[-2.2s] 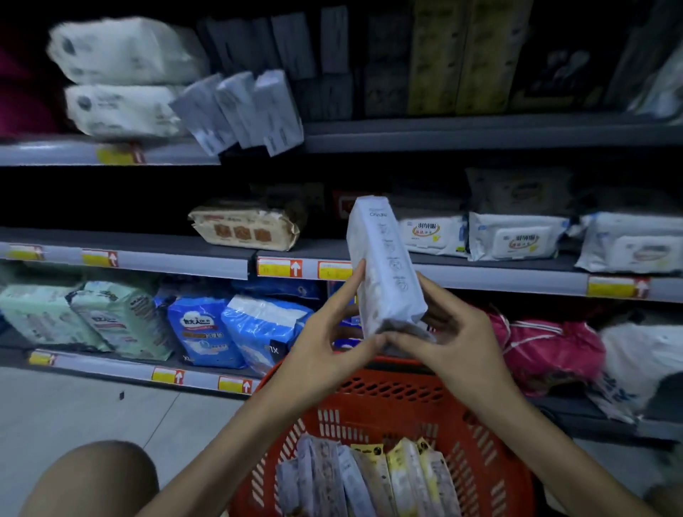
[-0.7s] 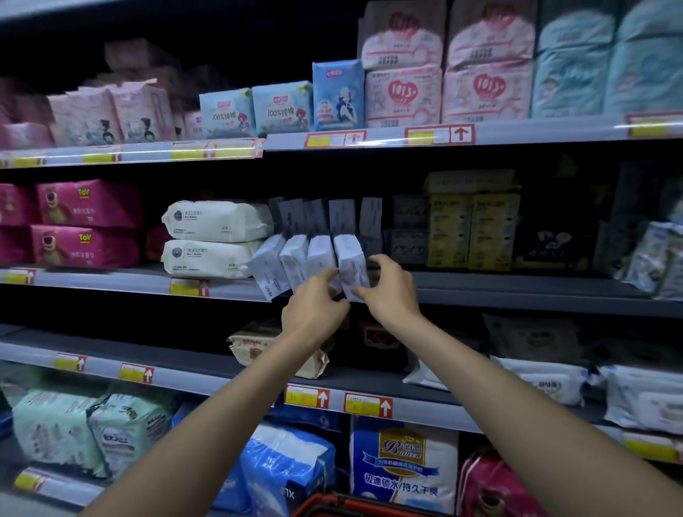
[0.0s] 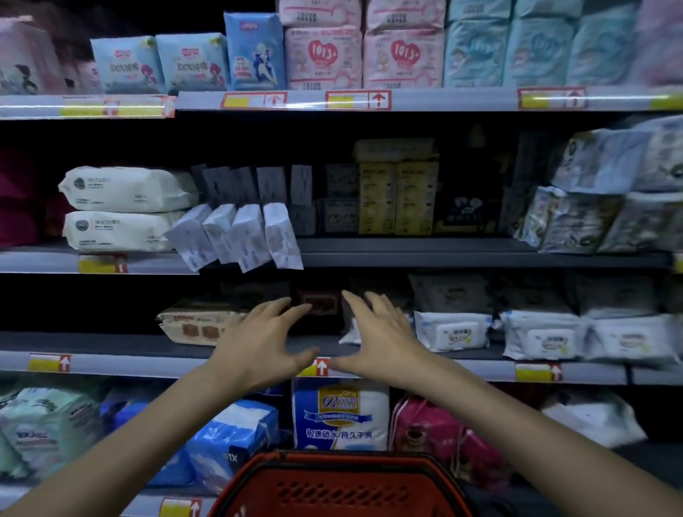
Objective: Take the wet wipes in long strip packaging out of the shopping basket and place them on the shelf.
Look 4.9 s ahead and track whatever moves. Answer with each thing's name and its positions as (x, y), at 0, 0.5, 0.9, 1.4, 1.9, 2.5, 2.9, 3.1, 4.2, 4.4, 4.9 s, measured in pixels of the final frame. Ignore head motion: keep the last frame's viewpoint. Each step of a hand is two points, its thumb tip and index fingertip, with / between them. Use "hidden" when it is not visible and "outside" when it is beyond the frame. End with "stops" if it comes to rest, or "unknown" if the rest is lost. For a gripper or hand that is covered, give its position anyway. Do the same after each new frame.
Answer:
pale blue long strip wet wipes pack: outside outside outside outside outside (366, 506) (364, 483) (370, 489) (373, 461) (376, 450) (364, 415)
left hand: (320, 346)/(309, 297) (337, 468)/(329, 418) outside outside outside outside/(338, 501) (348, 509)/(357, 451) (350, 514)/(360, 455) (337, 435)/(334, 448) (338, 431)/(331, 442) (344, 419)/(336, 408)
right hand: (326, 359)/(346, 286) (384, 490)/(392, 407) outside/(392, 514) outside outside outside (353, 516)/(356, 474) outside/(364, 492) (400, 471)/(387, 472) (399, 463)/(397, 450) (380, 454)/(386, 422)

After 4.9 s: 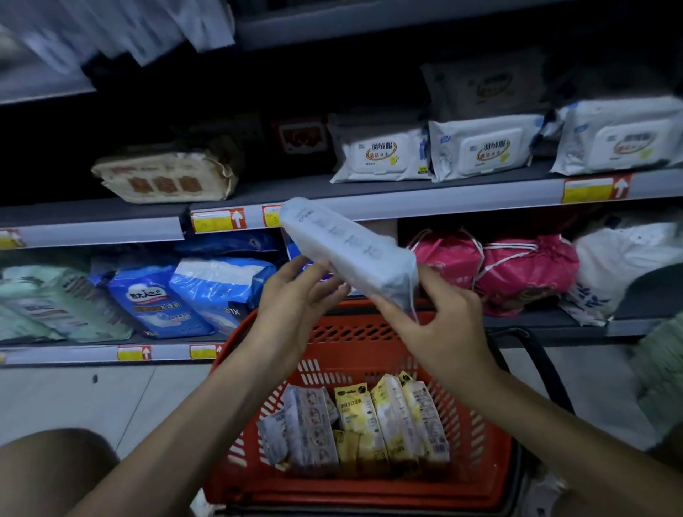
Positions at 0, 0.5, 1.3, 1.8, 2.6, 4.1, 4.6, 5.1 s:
pale blue long strip wet wipes pack: (350, 254) (315, 244) outside outside outside stops
pale blue long strip wet wipes pack: (311, 430) (311, 430) hidden hidden hidden (311, 424) (319, 425) (324, 419)
left hand: (331, 263)/(323, 253) (311, 255)/(320, 237) (274, 69)/outside outside (214, 37)/outside (323, 422)/(292, 388) (327, 409)/(299, 398) (334, 431)/(317, 417)
right hand: (377, 297)/(385, 261) (413, 283)/(368, 238) (279, 64)/outside outside (243, 52)/outside (398, 442)/(384, 382) (408, 440)/(389, 387) (411, 436)/(390, 383)

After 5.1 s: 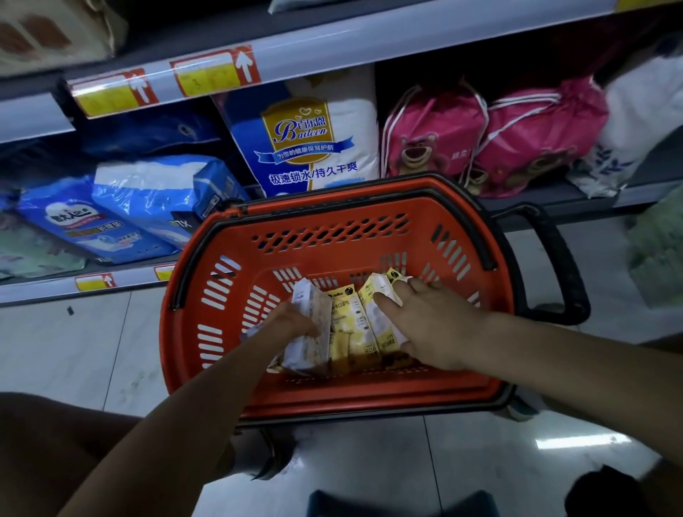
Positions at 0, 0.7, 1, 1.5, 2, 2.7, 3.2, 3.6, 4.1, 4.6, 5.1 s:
pale blue long strip wet wipes pack: (308, 327) (295, 262) (302, 240) (310, 195) (369, 223) (236, 164) outside hidden hidden hidden hidden
left hand: (322, 336)/(303, 325) (319, 253)/(322, 258) (316, 228)/(323, 233) (283, 186)/(309, 222) (291, 188)/(309, 211) (226, 164)/(265, 158) outside unknown
right hand: (401, 336)/(376, 284) (347, 322)/(317, 250) (356, 293)/(331, 230) (349, 235)/(343, 192) (384, 208)/(388, 201) (302, 229)/(291, 164) (192, 119)/(17, 61) unknown

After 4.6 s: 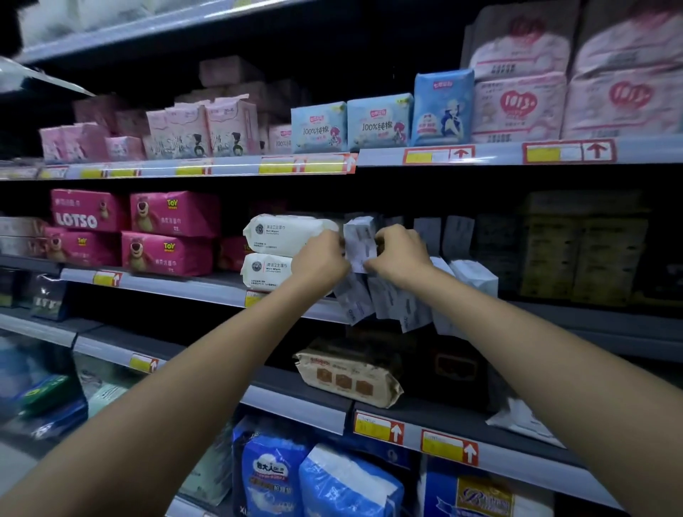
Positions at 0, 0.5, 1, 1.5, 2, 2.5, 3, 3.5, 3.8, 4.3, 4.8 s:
left hand: (341, 262)/(342, 252) (380, 302)/(359, 261) (484, 455)/(448, 354) outside outside outside outside outside outside outside outside
right hand: (376, 265)/(389, 259) (412, 293)/(425, 250) (528, 504)/(530, 362) outside outside outside outside outside outside outside outside

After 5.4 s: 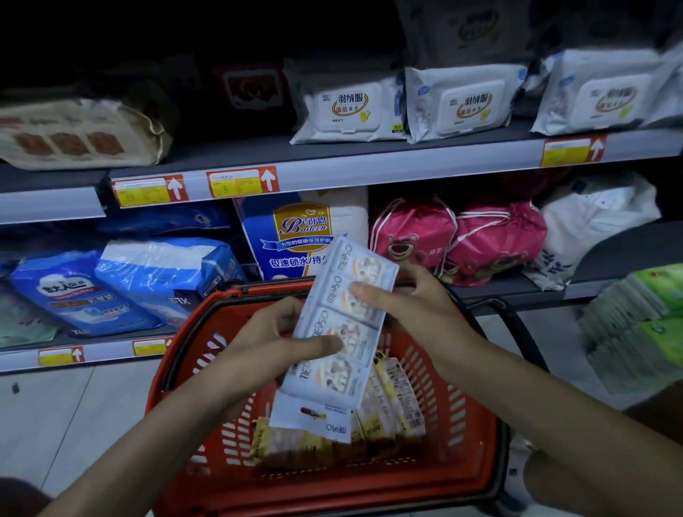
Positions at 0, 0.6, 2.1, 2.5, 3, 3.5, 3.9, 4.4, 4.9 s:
pale blue long strip wet wipes pack: (339, 333) (306, 303) outside outside outside outside outside stops
left hand: (339, 346)/(321, 329) (330, 300)/(317, 285) unknown
right hand: (354, 287)/(374, 261) (346, 375)/(336, 300) unknown

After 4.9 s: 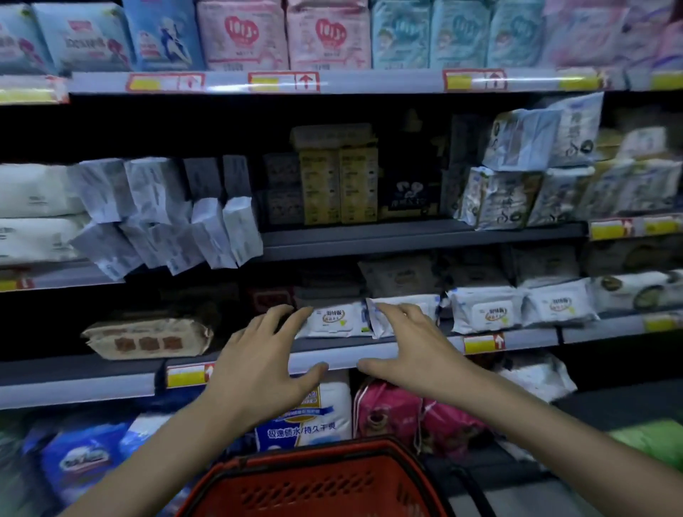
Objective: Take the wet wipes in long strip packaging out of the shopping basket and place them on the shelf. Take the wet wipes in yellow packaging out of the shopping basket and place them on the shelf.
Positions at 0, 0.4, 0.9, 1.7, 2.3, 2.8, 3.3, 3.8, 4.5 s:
yellow wet wipes pack: outside outside outside outside outside (321, 502) (320, 470) (340, 455) (349, 429)
left hand: (326, 361)/(311, 301) (343, 485)/(329, 428) outside outside outside outside (329, 512)/(319, 498) outside/(351, 479) (340, 459)/(337, 439)
right hand: (355, 361)/(376, 298) (371, 506)/(379, 433) outside outside outside outside/(348, 504) (321, 483)/(337, 456) (320, 473)/(337, 456) (367, 429)/(354, 423)

